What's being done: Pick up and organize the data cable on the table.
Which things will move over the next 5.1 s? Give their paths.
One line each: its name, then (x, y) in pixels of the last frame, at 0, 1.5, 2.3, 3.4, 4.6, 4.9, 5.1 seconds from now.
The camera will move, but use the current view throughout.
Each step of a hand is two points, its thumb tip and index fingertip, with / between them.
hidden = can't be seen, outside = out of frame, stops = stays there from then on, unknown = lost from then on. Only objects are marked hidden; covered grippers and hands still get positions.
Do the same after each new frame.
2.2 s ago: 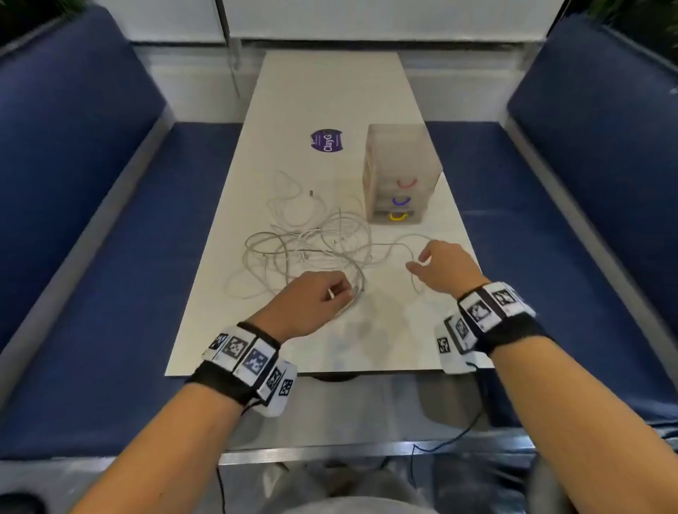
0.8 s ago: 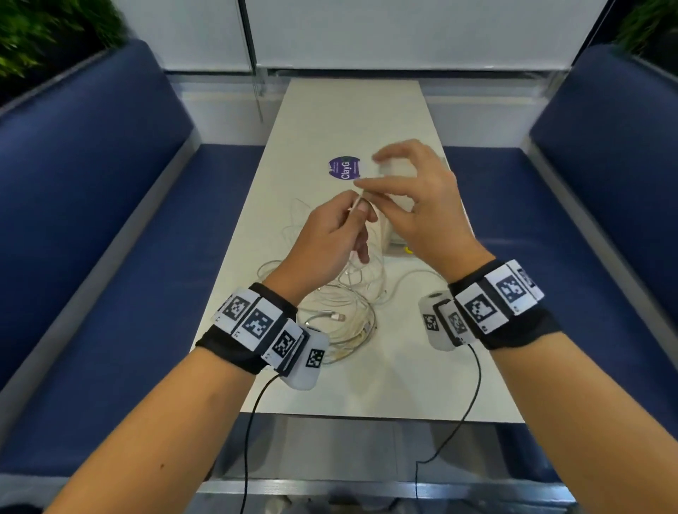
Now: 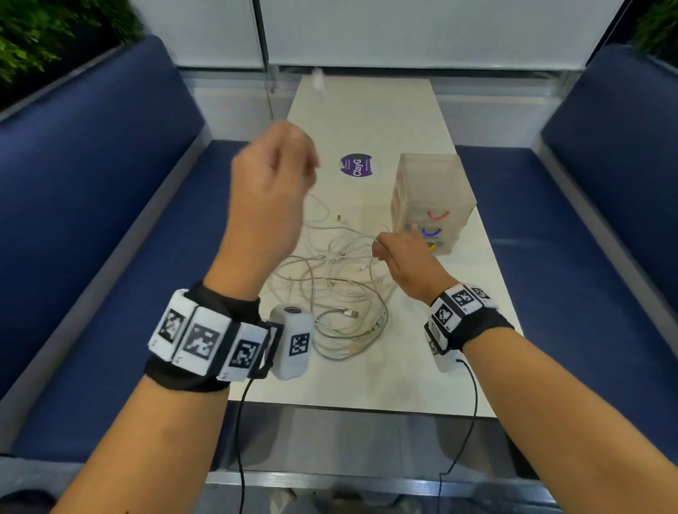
bunch of white and grey data cables: (337, 286) (355, 276) (337, 284) (337, 298) (358, 295) (355, 302) (352, 303)
left hand: (294, 140)/(311, 169) (360, 180)/(363, 193) (236, 101)/(259, 123) (370, 259)/(361, 188) (343, 210)/(351, 235) (335, 230)/(352, 250) (317, 222)/(336, 238)
right hand: (383, 248)/(378, 259) (361, 189)/(351, 200) (408, 234)/(402, 246) (355, 255)/(341, 282) (426, 298)/(427, 304) (412, 267)/(415, 268) (423, 238)/(424, 242)

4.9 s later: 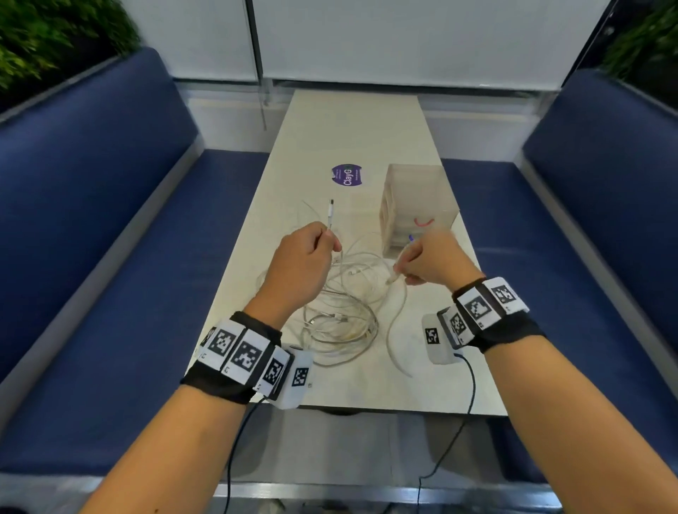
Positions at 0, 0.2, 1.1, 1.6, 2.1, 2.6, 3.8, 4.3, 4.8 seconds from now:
bunch of white and grey data cables: (344, 302) (341, 302) (340, 294) (323, 298) (331, 305) (330, 295) (328, 260) (332, 260) (312, 293)
left hand: (326, 232)/(341, 250) (308, 224)/(326, 240) (306, 186)/(332, 199) (265, 142)/(290, 173) (331, 211)/(318, 222) (319, 186)/(293, 214) (335, 169)/(332, 209) (344, 191)/(345, 209) (326, 192)/(283, 170)
right hand: (399, 270)/(402, 271) (408, 241)/(410, 245) (329, 230)/(336, 204) (307, 233)/(322, 250) (330, 243)/(358, 266) (341, 213)/(359, 234) (343, 189)/(342, 205) (349, 236)/(355, 262) (349, 347)/(351, 364)

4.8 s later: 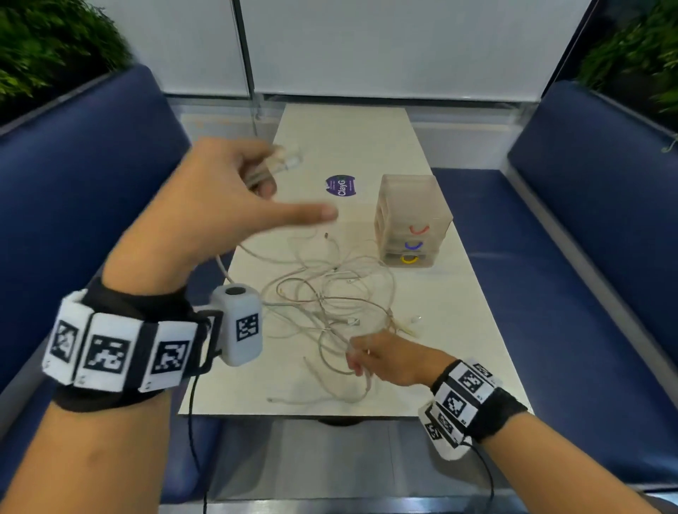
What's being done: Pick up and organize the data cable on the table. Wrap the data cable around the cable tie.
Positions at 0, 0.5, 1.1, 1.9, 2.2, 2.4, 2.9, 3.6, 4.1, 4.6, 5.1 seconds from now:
bunch of white and grey data cables: (318, 302) (333, 307) (335, 313) (349, 305) (345, 294) (345, 299) (332, 312) (340, 310) (335, 298) (337, 236) (344, 284)
left hand: (335, 205)/(290, 184) (327, 141)/(315, 183) (337, 220)/(322, 244) (326, 183)/(346, 197) (326, 170)/(347, 170) (322, 167)/(340, 174) (334, 171)/(314, 193) (340, 228)/(326, 249) (331, 174)/(302, 204) (264, 76)/(254, 149) (374, 268)/(358, 217)
right hand: (352, 355)/(355, 372) (392, 330)/(377, 326) (425, 315)/(423, 309) (352, 186)/(352, 184) (341, 176)/(343, 170) (338, 172)/(341, 165) (319, 250)/(316, 278) (339, 240)/(332, 249) (333, 213)/(333, 196) (366, 245)/(378, 271) (343, 262)/(343, 253)

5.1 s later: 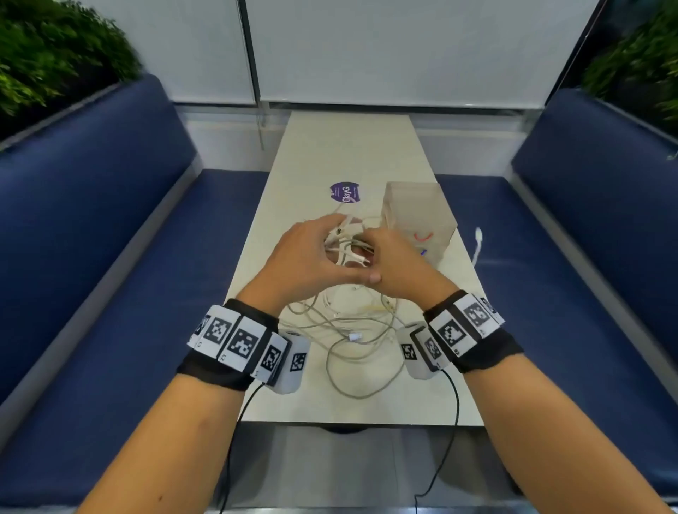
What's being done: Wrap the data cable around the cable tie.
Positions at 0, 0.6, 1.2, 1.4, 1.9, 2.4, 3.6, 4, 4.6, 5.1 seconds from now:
bunch of white and grey data cables: (350, 291) (341, 293) (321, 260) (322, 285) (353, 313) (339, 325) (338, 342) (338, 341) (340, 303) (334, 301)
left hand: (379, 276)/(364, 225) (319, 225)/(322, 227) (314, 204)/(315, 223) (322, 248)/(333, 259) (382, 275)/(380, 290) (368, 245)/(345, 274) (348, 271)/(321, 306) (315, 276)/(298, 305) (320, 183)/(329, 202) (343, 187)/(323, 209)
right hand: (348, 269)/(348, 260) (371, 220)/(380, 259) (373, 260)/(377, 313) (384, 381)/(355, 347) (372, 254)/(356, 254) (357, 265)/(324, 295) (381, 302)/(398, 322) (393, 293)/(398, 308) (365, 185)/(363, 184) (329, 230)/(326, 231)

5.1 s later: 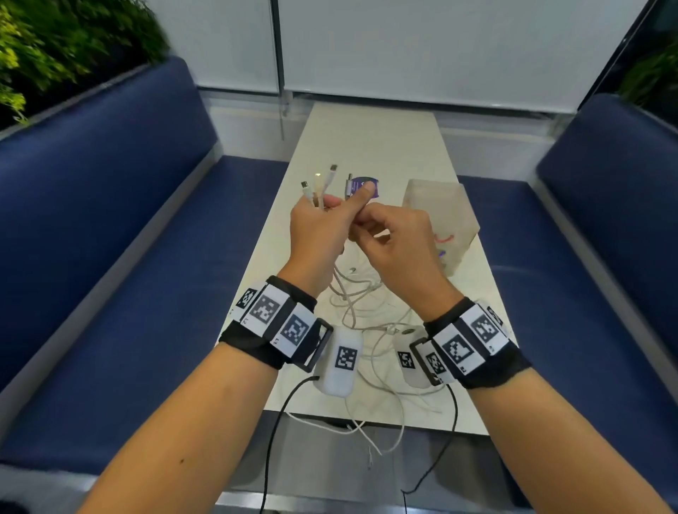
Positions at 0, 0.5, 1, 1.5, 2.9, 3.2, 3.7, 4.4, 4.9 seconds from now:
bunch of white and grey data cables: (352, 297) (357, 297) (363, 267) (355, 269) (359, 269) (354, 272) (363, 253) (352, 212) (354, 238)
left hand: (370, 181)/(347, 203) (354, 174)/(369, 206) (311, 120)/(328, 169) (357, 159)/(337, 188) (338, 208)/(327, 222) (327, 198)/(315, 218) (372, 202)/(365, 222) (314, 114)/(319, 127) (316, 160)/(324, 173)
right hand: (352, 225)/(349, 225) (370, 208)/(360, 223) (359, 269)/(385, 300) (372, 277)/(403, 300) (414, 240)/(400, 237) (422, 243)/(409, 233) (381, 265)/(373, 238) (366, 287)/(386, 315) (375, 311)/(373, 316)

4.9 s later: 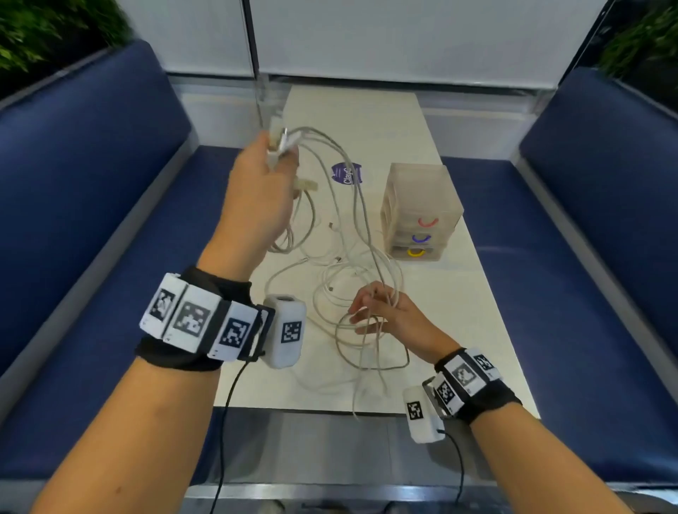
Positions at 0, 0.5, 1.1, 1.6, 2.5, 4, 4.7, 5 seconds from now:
bunch of white and grey data cables: (334, 228) (343, 270) (358, 240) (310, 175) (325, 201) (355, 247) stops
left hand: (287, 146)/(296, 160) (359, 248)/(349, 265) (371, 234)/(351, 263) (307, 113)/(306, 145) (289, 161)/(281, 200) (382, 322)/(369, 302) (353, 278)/(351, 285) (357, 303)/(345, 310)
right hand: (360, 301)/(358, 307) (360, 268)/(367, 295) (344, 272)/(344, 273) (349, 279)/(370, 307) (412, 144)/(417, 197) (396, 188)/(418, 214) (395, 207)/(406, 235) (403, 196)/(429, 225)

